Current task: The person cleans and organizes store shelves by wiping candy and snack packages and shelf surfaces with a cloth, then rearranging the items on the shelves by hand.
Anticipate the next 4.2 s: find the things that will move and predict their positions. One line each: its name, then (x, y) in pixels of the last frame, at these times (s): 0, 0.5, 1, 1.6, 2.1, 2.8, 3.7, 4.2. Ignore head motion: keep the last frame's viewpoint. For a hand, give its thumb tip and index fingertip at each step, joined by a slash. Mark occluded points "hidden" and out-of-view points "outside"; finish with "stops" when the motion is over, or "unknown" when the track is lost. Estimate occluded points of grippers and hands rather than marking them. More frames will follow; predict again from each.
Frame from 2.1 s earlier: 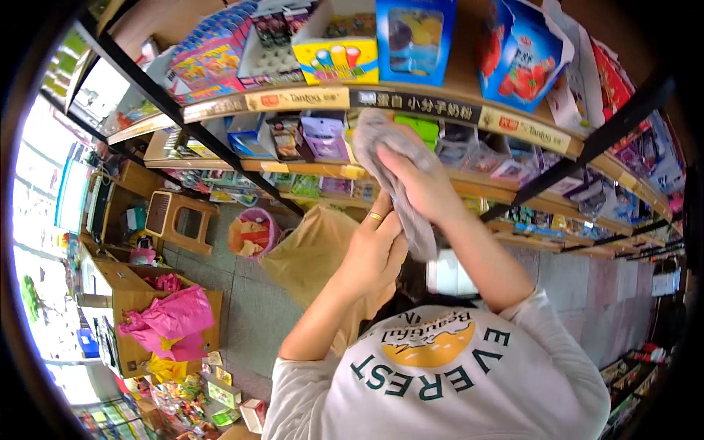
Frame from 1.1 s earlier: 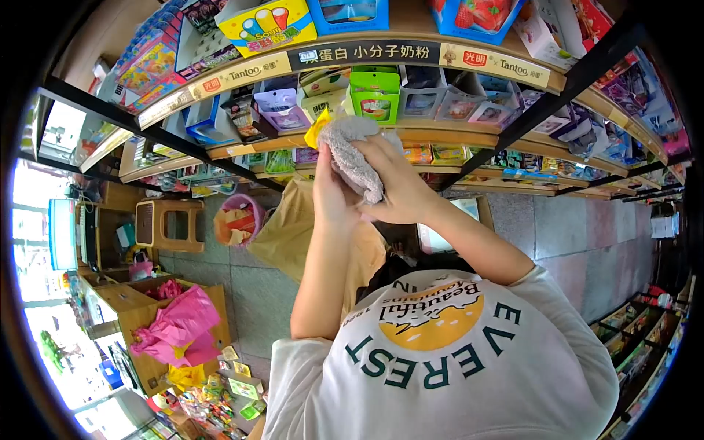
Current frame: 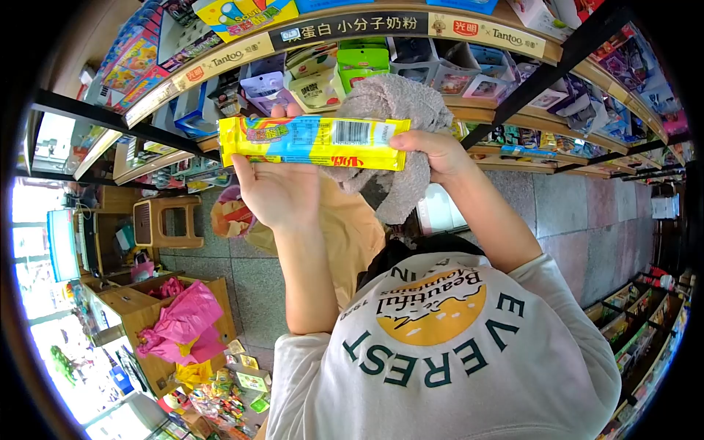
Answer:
gray-mauve cleaning cloth: (396, 137) (404, 147) (432, 136) (438, 156) (480, 217) (519, 250) (485, 228) (371, 9)
long yellow and blue candy packet: (313, 142) (304, 137) (292, 134) (307, 176) (381, 245) (446, 280) hidden hidden
left hand: (231, 158)/(249, 115) (217, 148)/(236, 105) (202, 174)/(208, 116) (274, 244)/(262, 217) (367, 310)/(327, 282) (417, 308)/(386, 282) outside outside
right hand: (393, 141)/(371, 137) (386, 151)/(372, 141) (441, 118)/(420, 103) (453, 90)/(424, 86) (506, 156)/(470, 154) (528, 242)/(512, 226) (508, 217)/(500, 201) outside

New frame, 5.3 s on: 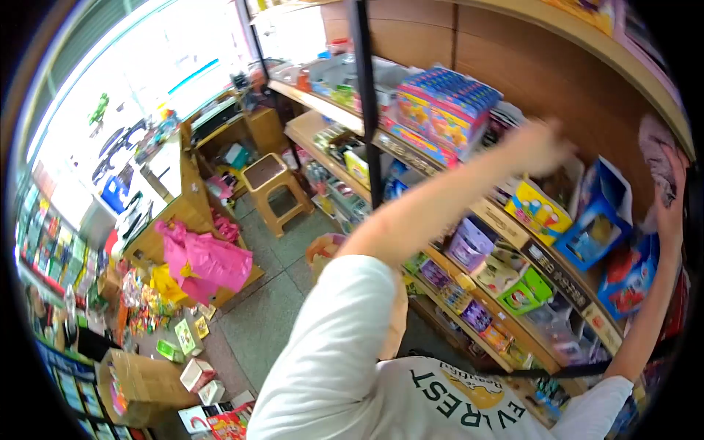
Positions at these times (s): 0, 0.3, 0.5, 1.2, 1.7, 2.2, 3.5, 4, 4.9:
gray-mauve cleaning cloth: (658, 156) (671, 244) (645, 281) (575, 260) (426, 254) (435, 261) (477, 295) (493, 299) (496, 291)
purple candy tube: hidden hidden hidden (510, 151) (452, 213) (400, 261) (436, 285) (449, 290) (457, 296)
left hand: (567, 154)/(552, 142) (497, 131)/(493, 125) (508, 157)/(503, 149) (500, 181)/(492, 171) (426, 269)/(426, 262) (398, 272)/(396, 263) (418, 280)/(427, 277) (425, 289)/(436, 283) (435, 291)/(435, 281)
right hand: (668, 180)/(668, 148) (672, 278)/(687, 246) (649, 301)/(671, 272) (579, 272)/(601, 246) (417, 258)/(431, 217) (453, 248)/(438, 239) (466, 317)/(487, 275) (470, 321)/(501, 286) (484, 306)/(511, 278)

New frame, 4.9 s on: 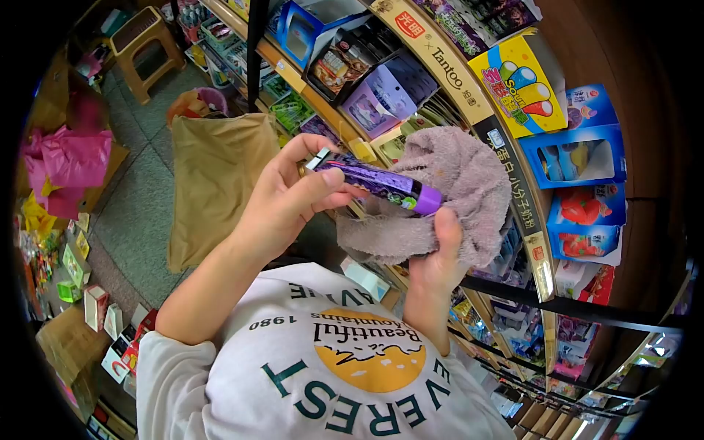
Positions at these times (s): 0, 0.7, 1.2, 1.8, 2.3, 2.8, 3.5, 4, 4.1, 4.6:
gray-mauve cleaning cloth: (449, 187) (414, 203) (412, 203) (394, 207) (404, 200) (440, 199) (438, 242) (442, 253) (444, 255) (446, 262)
purple candy tube: (376, 183) (347, 193) (352, 189) (345, 208) (370, 173) (377, 179) (377, 192) (374, 199) (374, 199) (379, 201)
left hand: (334, 167)/(334, 147) (312, 152)/(324, 179) (337, 185)/(352, 193) (319, 175)/(325, 188) (308, 169)/(317, 173) (329, 159)/(342, 127) (341, 164)/(356, 130) (330, 168)/(348, 134) (330, 169)/(350, 133) (339, 172)/(359, 130)
right hand: (431, 211)/(470, 170) (387, 226)/(421, 171) (368, 232)/(440, 176) (366, 231)/(416, 183) (434, 181)/(423, 164) (412, 218)/(444, 182) (416, 276)/(436, 228) (420, 298)/(429, 246) (419, 299)/(427, 245) (420, 294)/(408, 242)

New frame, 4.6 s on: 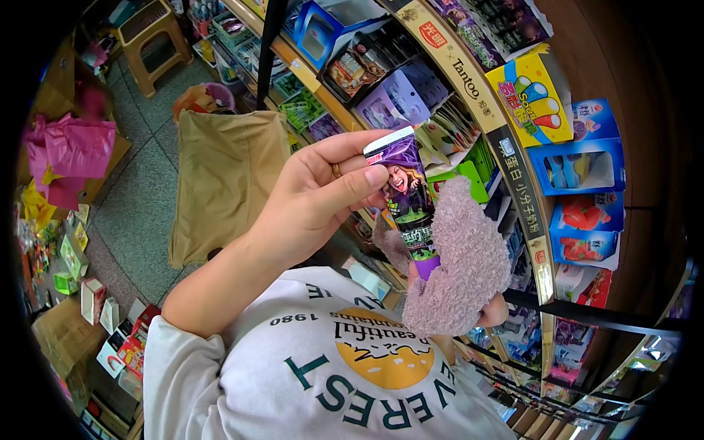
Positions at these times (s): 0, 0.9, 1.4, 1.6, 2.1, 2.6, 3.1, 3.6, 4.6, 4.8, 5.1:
gray-mauve cleaning cloth: (462, 260) (452, 250) (406, 179) (424, 166) (463, 180) (453, 178) (546, 149) (524, 8) outside outside hidden
purple candy tube: (407, 200) (400, 193) (392, 177) (389, 171) (551, 9) (524, 20) hidden hidden hidden hidden hidden
left hand: (380, 171)/(395, 132) (371, 169)/(384, 134) (378, 189)/(384, 174) (381, 148)/(386, 137) outside (530, 14)/(539, 12) (520, 11)/outside (487, 26)/(477, 19) outside outside outside
right hand: (438, 289)/(426, 241) (411, 283)/(462, 229) (408, 168)/(424, 151) (434, 155)/(443, 148) (473, 183)/(474, 155) (463, 188)/(472, 165) (589, 167)/(585, 153) outside outside outside unknown

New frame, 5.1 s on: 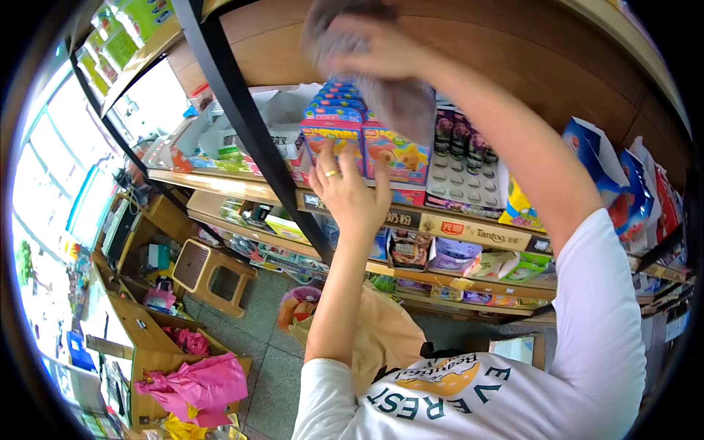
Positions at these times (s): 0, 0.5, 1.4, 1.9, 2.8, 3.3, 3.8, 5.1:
gray-mauve cleaning cloth: (368, 60) (349, 95) (517, 141) (603, 279) (570, 293) (569, 295) (573, 301) (533, 342)
blue and pink gummy candy box: (332, 145) (332, 145) (342, 143) (380, 158) (353, 333) (356, 331) (354, 306) (333, 148)
left hand: (378, 165)/(359, 148) (368, 171)/(346, 158) (377, 131)/(363, 114) (381, 137)/(385, 126) (319, 319)/(319, 328) (328, 324)/(326, 327) (322, 291)/(322, 288) (385, 229)/(368, 204)
right hand: (333, 76)/(336, 42) (324, 73)/(339, 51) (547, 56)/(559, 22) (626, 290)/(631, 274) (600, 299)/(600, 284) (596, 303)/(596, 286) (598, 310)/(598, 295) (549, 349)/(562, 329)

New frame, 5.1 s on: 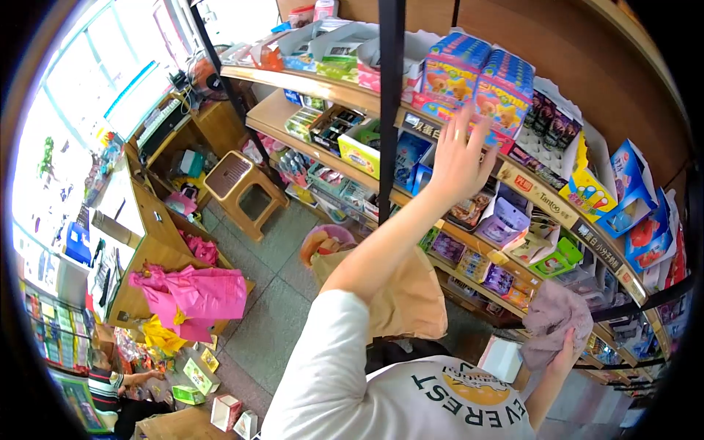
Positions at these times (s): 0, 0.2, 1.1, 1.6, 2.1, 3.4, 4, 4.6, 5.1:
gray-mauve cleaning cloth: (556, 321) (539, 343) (443, 368) (296, 291) (323, 213) (297, 189) (295, 187) (294, 195) (290, 194)
flat orange coffee candy pack: hidden hidden hidden hidden hidden (209, 73) (219, 85) (211, 114) (211, 114)
left hand: (488, 152)/(484, 124) (353, 302)/(351, 298) (265, 394)/(262, 391) (214, 283)/(213, 281) (234, 127)/(239, 123) (204, 69)/(207, 73) (210, 95)/(216, 92) (207, 107)/(216, 106) (208, 107)/(216, 106)
right hand: (569, 329)/(581, 318) (554, 347)/(568, 332) (453, 366)/(463, 349) (301, 289)/(318, 279) (321, 211)/(341, 204) (295, 182)/(317, 185) (294, 182)/(315, 180) stops

